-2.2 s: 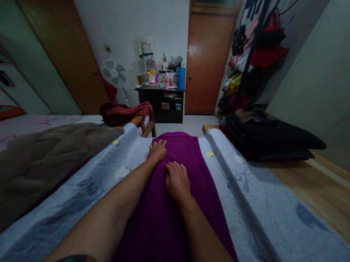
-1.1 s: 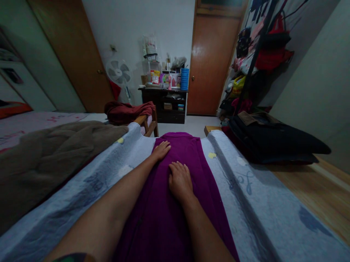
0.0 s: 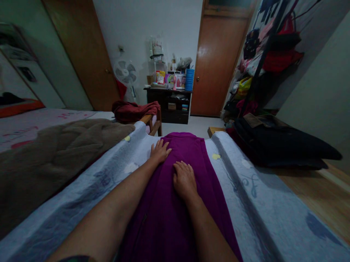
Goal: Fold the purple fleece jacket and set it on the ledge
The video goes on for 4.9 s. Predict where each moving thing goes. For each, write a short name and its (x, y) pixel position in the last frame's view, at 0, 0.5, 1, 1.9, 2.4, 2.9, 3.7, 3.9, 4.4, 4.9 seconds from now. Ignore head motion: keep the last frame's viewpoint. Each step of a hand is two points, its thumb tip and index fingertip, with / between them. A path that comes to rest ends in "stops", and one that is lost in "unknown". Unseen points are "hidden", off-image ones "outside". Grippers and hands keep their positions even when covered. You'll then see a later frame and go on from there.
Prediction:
purple fleece jacket: (178, 198) (178, 198) (179, 198) (180, 226) stops
left hand: (170, 149)/(168, 142) (179, 153)/(177, 146) (174, 151)/(175, 146) (171, 194)/(164, 178) (179, 240)/(168, 205) (167, 244)/(166, 215) (169, 245)/(171, 218) (166, 255)/(174, 229) outside/(173, 240) outside/(178, 247)

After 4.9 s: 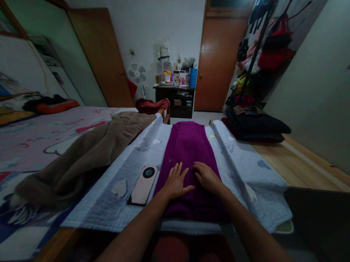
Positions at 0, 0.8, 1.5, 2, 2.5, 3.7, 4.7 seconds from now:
left hand: (192, 188)/(188, 169) (189, 183)/(189, 169) (190, 182)/(191, 171) (196, 184)/(197, 173) (199, 189)/(198, 173) stops
right hand: (196, 173)/(192, 169) (192, 173)/(195, 161) (191, 193)/(196, 172) (196, 194)/(197, 176) (206, 175)/(207, 165) (217, 171)/(213, 170) (215, 156)/(213, 157)

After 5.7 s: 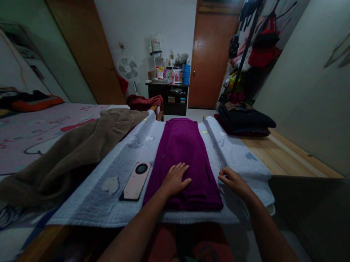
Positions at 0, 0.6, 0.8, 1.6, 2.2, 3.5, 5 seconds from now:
right hand: (219, 176)/(221, 178) (211, 170)/(206, 161) (196, 164)/(193, 157) (188, 167)/(187, 159) (179, 179)/(178, 167) (180, 179)/(179, 169) (182, 179)/(179, 169)

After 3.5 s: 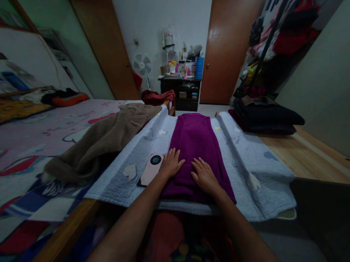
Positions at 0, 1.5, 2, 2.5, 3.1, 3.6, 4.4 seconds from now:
left hand: (184, 160)/(179, 151) (187, 195)/(191, 172) (193, 185)/(196, 174) (198, 193)/(200, 176) (198, 194)/(200, 176) (204, 199)/(205, 183) (200, 195)/(205, 184)
right hand: (192, 173)/(191, 163) (194, 173)/(191, 163) (199, 170)/(196, 163) (204, 176)/(198, 164) (215, 179)/(211, 169) (210, 185)/(210, 172) (219, 191)/(215, 174)

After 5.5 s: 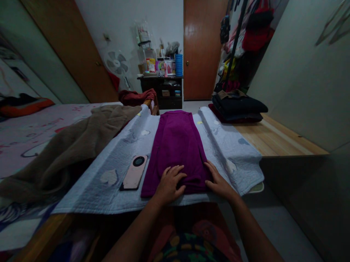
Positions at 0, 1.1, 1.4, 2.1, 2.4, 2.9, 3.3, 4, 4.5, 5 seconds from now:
left hand: (183, 187)/(187, 177) (183, 186)/(181, 176) (173, 181)/(177, 177) (168, 192)/(166, 170) (168, 173)/(169, 170) (177, 173)/(181, 165) (177, 174)/(183, 164) (171, 132)/(174, 130) (176, 127)/(176, 126) (175, 123)/(173, 120)
right hand: (207, 182)/(203, 164) (180, 169)/(177, 163) (178, 171)/(176, 163) (176, 177)/(177, 163) (177, 177)/(177, 163) (179, 159)/(177, 152) (177, 147)/(179, 138) (176, 134)/(176, 128) stops

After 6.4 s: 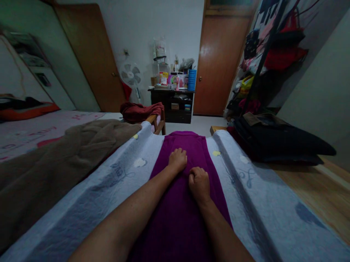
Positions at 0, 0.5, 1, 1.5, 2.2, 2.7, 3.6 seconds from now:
left hand: (187, 156)/(185, 155) (193, 173)/(188, 161) (193, 175)/(191, 162) stops
right hand: (193, 175)/(189, 175) (199, 170)/(195, 162) (192, 156)/(196, 151) (197, 144)/(199, 140) (197, 140)/(195, 139) (195, 141)/(197, 139) (187, 148)/(189, 143)

